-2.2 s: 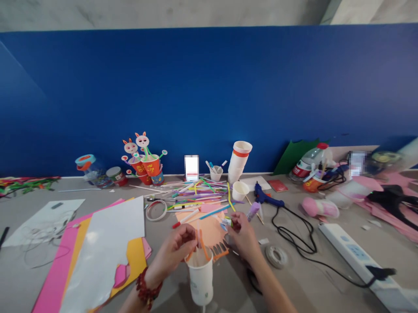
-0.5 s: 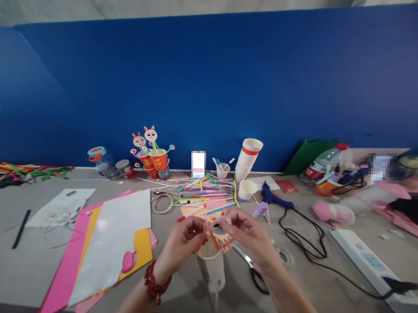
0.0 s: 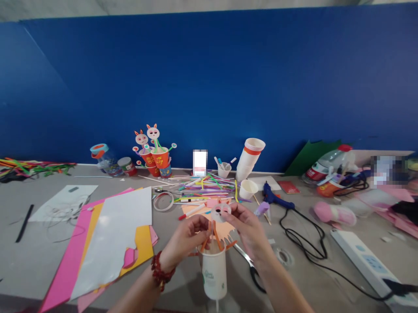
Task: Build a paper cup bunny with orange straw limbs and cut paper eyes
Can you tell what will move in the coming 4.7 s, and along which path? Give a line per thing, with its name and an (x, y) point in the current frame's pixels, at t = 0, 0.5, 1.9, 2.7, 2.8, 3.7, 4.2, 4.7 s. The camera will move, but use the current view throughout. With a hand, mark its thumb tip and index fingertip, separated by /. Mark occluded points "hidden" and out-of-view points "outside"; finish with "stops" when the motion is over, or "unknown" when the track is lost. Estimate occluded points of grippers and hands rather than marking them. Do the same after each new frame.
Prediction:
paper bunny face: (221, 210) (213, 219) (212, 219) (213, 225) (214, 225) (212, 224) (212, 223) (210, 227)
left hand: (215, 232)/(210, 230) (216, 232)/(214, 226) (216, 232)/(214, 225) (216, 231)/(210, 233) (216, 232)/(211, 234) (216, 231)/(212, 228) (215, 230)/(210, 226) (207, 217)/(204, 223)
right hand: (222, 212)/(226, 216) (216, 217)/(221, 223) (215, 219)/(220, 225) (209, 221)/(215, 226) (209, 220)/(215, 225) (211, 225)/(217, 229) (212, 227)/(213, 228) (210, 229)/(212, 232)

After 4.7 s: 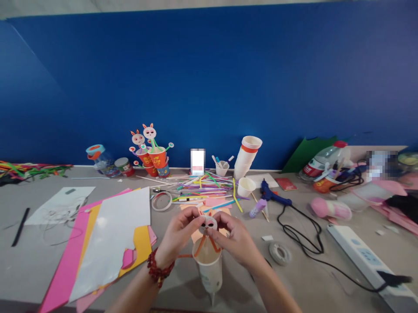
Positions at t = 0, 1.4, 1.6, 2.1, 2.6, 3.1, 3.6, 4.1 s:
white paper cup with orange straws: (209, 264) (212, 259) (210, 257) (206, 256) (209, 251) (216, 234) (219, 239) (218, 241)
paper bunny face: (208, 225) (211, 217) (207, 214) (201, 211) (202, 208) (224, 201) (221, 206) (220, 203)
left hand: (205, 215)/(202, 222) (211, 231)/(211, 227) (209, 228)/(209, 224) (204, 224)/(204, 222) (205, 222)/(204, 219) (191, 219)/(197, 224) (196, 226)/(196, 228) (196, 230)/(202, 224)
right hand: (208, 227)/(211, 230) (215, 219)/(215, 217) (222, 213)/(219, 217) (237, 210)/(234, 211) (220, 246)/(209, 217) (225, 239)/(215, 211) (226, 237)/(216, 215) (225, 234)/(214, 215)

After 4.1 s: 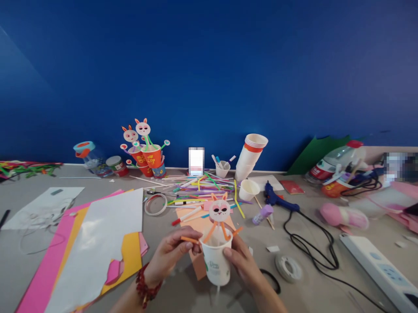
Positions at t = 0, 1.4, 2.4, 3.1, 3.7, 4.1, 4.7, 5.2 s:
white paper cup with orange straws: (217, 256) (192, 235) (191, 240) (198, 246) (198, 246) (198, 245) (192, 239) (206, 244)
paper bunny face: (219, 210) (186, 193) (189, 198) (202, 208) (204, 208) (205, 209) (195, 203) (211, 206)
left hand: (192, 241)/(199, 234) (191, 238)/(194, 224) (189, 250)/(194, 223) (199, 261)/(199, 225) (200, 261)/(197, 225) (202, 262)/(197, 221) (197, 252)/(193, 219) (184, 244)/(190, 222)
right hand: (225, 248)/(213, 223) (190, 270)/(194, 274) (191, 263)/(183, 278) (221, 240)/(215, 240) (223, 237)/(218, 233) (239, 244)/(239, 233) (215, 250)/(222, 239) (211, 255)/(208, 231)

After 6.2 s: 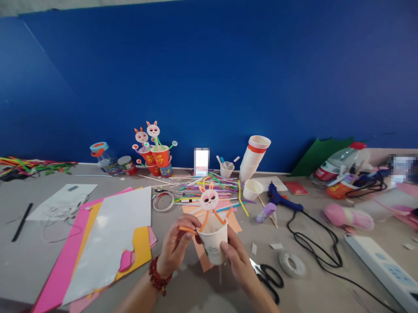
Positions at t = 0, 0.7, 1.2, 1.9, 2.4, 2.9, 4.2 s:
white paper cup with orange straws: (214, 238) (214, 239) (210, 234) (206, 234) (206, 235) (202, 226) (209, 235)
paper bunny face: (209, 199) (212, 196) (209, 195) (205, 191) (207, 191) (201, 185) (218, 196)
blue hot glue gun: (278, 198) (278, 198) (278, 198) (276, 197) (288, 191) (346, 221) (249, 261)
left hand: (188, 232)/(196, 232) (197, 232)/(199, 221) (202, 240)/(200, 212) (197, 232)/(198, 207) (198, 233)/(199, 207) (201, 231)/(193, 204) (211, 251)/(203, 215)
right hand: (222, 240)/(213, 222) (223, 239)/(215, 221) (224, 242)/(217, 218) (280, 202)/(277, 194) (291, 194)/(286, 194) (311, 221)/(303, 227) (248, 265)/(239, 255)

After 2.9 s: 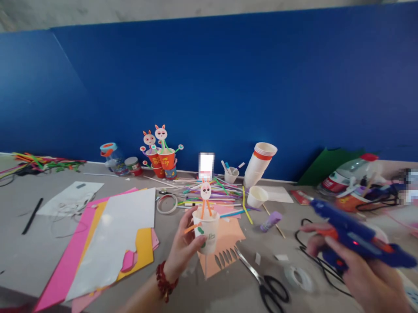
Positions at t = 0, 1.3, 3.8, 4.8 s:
white paper cup with orange straws: (206, 231) (212, 241) stops
paper bunny face: (206, 190) (222, 201) (219, 204) (219, 204)
blue hot glue gun: (356, 235) (253, 270) (256, 285) hidden
left hand: (204, 235)/(197, 208) (214, 257)/(207, 219) (214, 258)/(202, 220) (211, 254)/(201, 218)
right hand: (319, 232)/(310, 239) (252, 274)/(242, 264) (261, 282)/(259, 290) unknown

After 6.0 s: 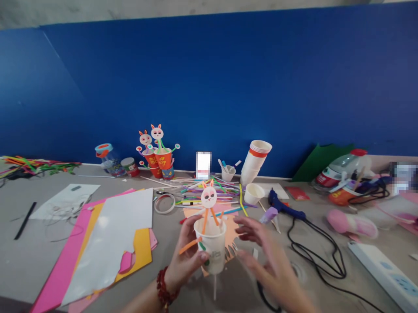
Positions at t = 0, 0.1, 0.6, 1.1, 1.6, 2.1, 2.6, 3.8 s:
white paper cup with orange straws: (212, 245) (212, 244) (219, 239) (220, 236) (220, 236) (219, 237) (218, 237) (216, 239)
left hand: (206, 254)/(201, 217) (206, 256)/(200, 218) (206, 244)/(200, 219) (199, 241)/(202, 238) (201, 240)/(206, 234) (199, 237)/(203, 239) (197, 234)/(202, 230) (196, 232)/(201, 219)
right hand: (244, 247)/(242, 219) (224, 256)/(223, 213) (229, 241)/(226, 210) (227, 236)/(224, 213) (226, 239)/(223, 213) (226, 240)/(225, 211) (224, 242)/(229, 207) (223, 241)/(231, 206)

